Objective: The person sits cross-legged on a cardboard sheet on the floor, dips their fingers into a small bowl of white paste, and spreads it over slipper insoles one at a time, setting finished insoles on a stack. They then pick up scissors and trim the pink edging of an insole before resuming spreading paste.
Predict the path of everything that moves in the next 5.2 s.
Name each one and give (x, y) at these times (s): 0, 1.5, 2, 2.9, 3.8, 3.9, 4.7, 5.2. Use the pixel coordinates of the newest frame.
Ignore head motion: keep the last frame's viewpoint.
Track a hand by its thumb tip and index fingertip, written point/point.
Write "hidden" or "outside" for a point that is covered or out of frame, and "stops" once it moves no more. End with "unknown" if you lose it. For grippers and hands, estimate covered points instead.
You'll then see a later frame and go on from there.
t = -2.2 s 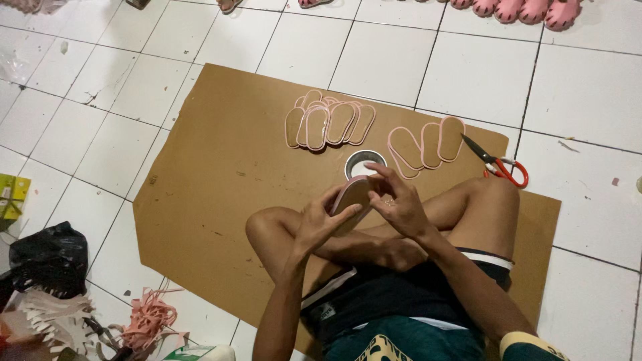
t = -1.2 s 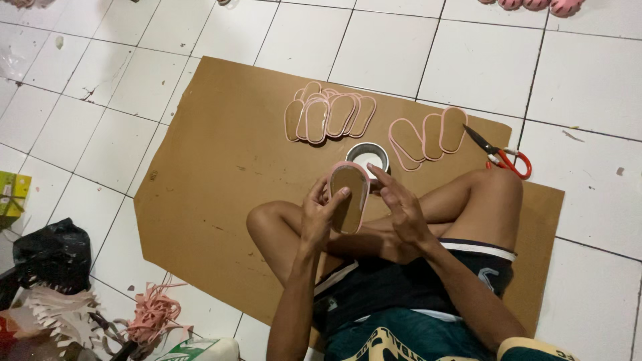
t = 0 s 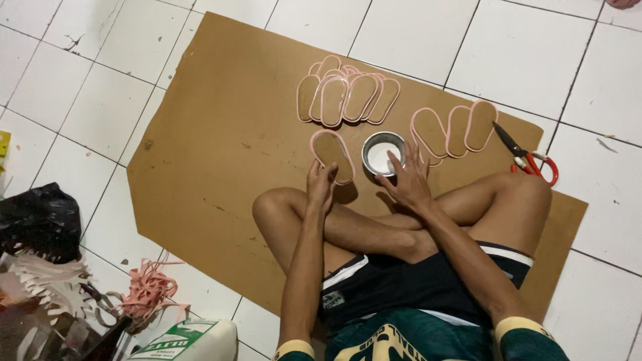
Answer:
brown insole with pink edging: (332, 156) (339, 82) stops
brown insole with pink edging: (430, 132) (432, 126) (364, 178) (353, 171) (374, 181) (374, 180) (364, 164) (353, 157)
left hand: (336, 159)/(332, 147) (336, 161)/(316, 144) (365, 177)/(365, 168) (345, 176)/(344, 163) (360, 184)/(363, 170) (359, 184)/(363, 169) (354, 171)/(352, 154) (349, 163)/(341, 150)
right hand: (373, 175)/(386, 146) (419, 143)/(445, 108) (363, 205)/(384, 162) (389, 175)/(396, 168) (428, 188)/(393, 154) (425, 183)/(390, 151) (406, 216)/(382, 180) (386, 220)/(377, 179)

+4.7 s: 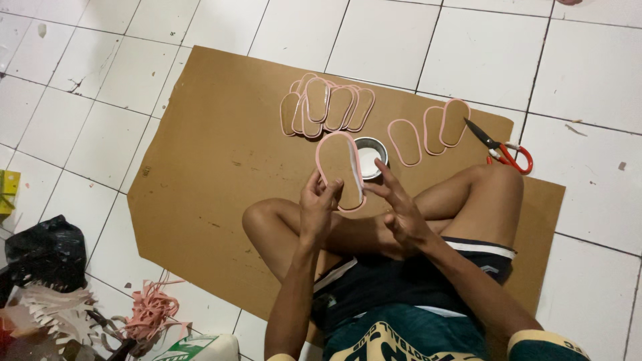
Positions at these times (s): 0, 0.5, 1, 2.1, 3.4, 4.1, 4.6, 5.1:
brown insole with pink edging: (340, 170) (330, 165) (338, 180) (333, 199) (339, 194) (341, 185) (333, 181) (310, 187)
left hand: (338, 180)/(336, 164) (333, 173)/(325, 162) (344, 183)/(334, 170) (337, 194)/(337, 185) (341, 185)/(342, 173) (340, 179)/(341, 164) (328, 175)/(326, 165) (316, 193)/(310, 183)
right hand: (388, 217)/(364, 185) (370, 223)/(359, 185) (365, 182)/(387, 141) (373, 175)/(378, 170) (369, 206)/(360, 169) (364, 204)/(353, 168) (362, 230)/(353, 200) (358, 180)/(369, 165)

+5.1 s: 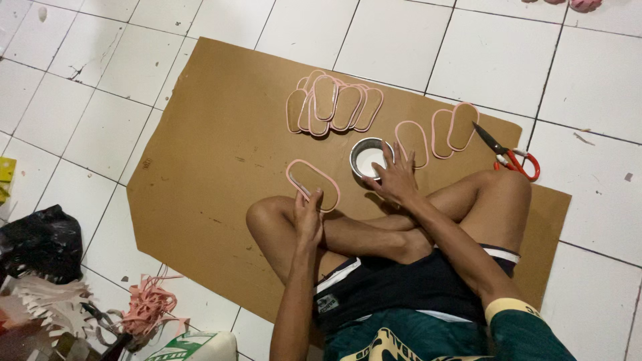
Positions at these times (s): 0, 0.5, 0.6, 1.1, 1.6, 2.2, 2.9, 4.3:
brown insole with pink edging: (313, 186) (330, 174) (336, 173) (340, 171) (331, 170) (321, 173) (309, 184) (325, 168)
left hand: (318, 191)/(313, 181) (335, 183)/(333, 178) (339, 182)/(337, 175) (344, 182)/(342, 172) (339, 178)/(335, 173) (329, 177)/(322, 169) (305, 187)/(304, 185) (312, 176)/(314, 170)
right hand: (362, 180)/(372, 165) (384, 181)/(379, 171) (395, 197)/(374, 174) (380, 211)/(365, 177) (365, 226)/(358, 190) (362, 223)/(354, 189) (369, 184)/(380, 166) (380, 204)/(367, 169)

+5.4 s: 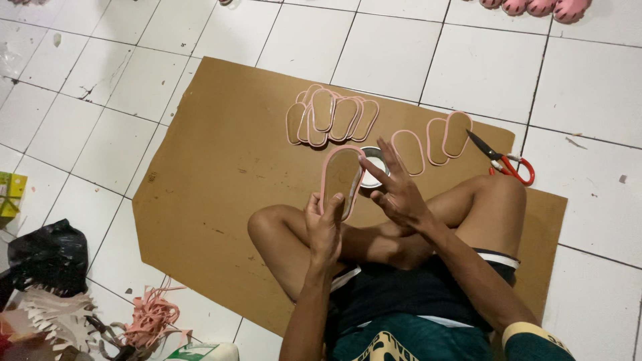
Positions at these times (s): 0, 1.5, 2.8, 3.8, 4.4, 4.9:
brown insole with pink edging: (342, 183) (330, 183) (344, 197) (349, 201) (352, 205) (337, 197)
left hand: (338, 194)/(331, 195) (332, 188)/(331, 182) (344, 199)/(333, 186) (345, 202)/(343, 192) (347, 206)/(342, 196) (339, 204)/(333, 192)
right hand: (371, 195)/(361, 160) (371, 196)/(381, 175) (367, 200)/(372, 178) (371, 206)/(368, 188) (374, 208)/(367, 184) (360, 190)/(373, 169)

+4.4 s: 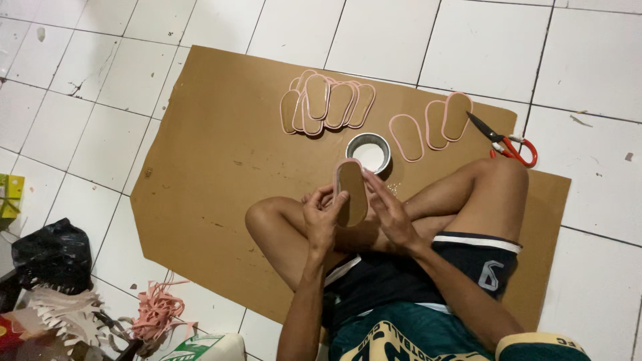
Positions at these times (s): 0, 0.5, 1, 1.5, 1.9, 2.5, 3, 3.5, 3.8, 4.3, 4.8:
brown insole with pink edging: (350, 193) (336, 185) (338, 185) (341, 186) (348, 185) (339, 177) (324, 174) (347, 181) (350, 194) (346, 195) (345, 183)
left hand: (345, 194)/(340, 184) (338, 192)/(332, 180) (341, 195)/(334, 182) (339, 190)/(337, 181) (343, 194)/(341, 183) (339, 185)/(335, 177) (332, 180)/(318, 169) (341, 185)/(315, 168) (353, 201)/(350, 187) (344, 189)/(345, 176) (344, 177)/(344, 165)
right hand: (373, 196)/(365, 171) (359, 177)/(371, 155) (364, 182)/(372, 158) (375, 176)/(382, 171) (383, 187)/(361, 172) (374, 196)/(358, 172) (373, 209)/(364, 182) (373, 183)/(375, 156) (370, 195)/(360, 178) (379, 189)/(373, 164) (371, 207)/(364, 180)

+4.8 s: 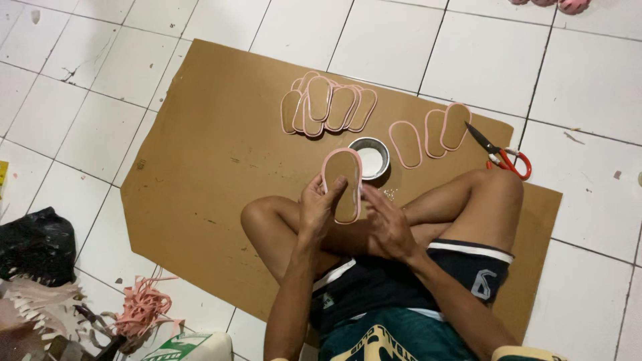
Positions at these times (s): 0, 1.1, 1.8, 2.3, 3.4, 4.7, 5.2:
brown insole with pink edging: (343, 186) (299, 117) (301, 137) (318, 133) (335, 108) stops
left hand: (343, 179)/(343, 168) (308, 133)/(302, 130) (319, 141)/(276, 138) (319, 133)/(283, 120) (319, 168)/(334, 183) (363, 199)/(358, 211) (376, 207)/(371, 215)
right hand: (369, 211)/(363, 184) (404, 203)/(417, 180) (402, 211)/(414, 186) (402, 215)/(414, 187) (400, 166)/(415, 148) (392, 208)/(390, 176) (400, 217)/(401, 189)

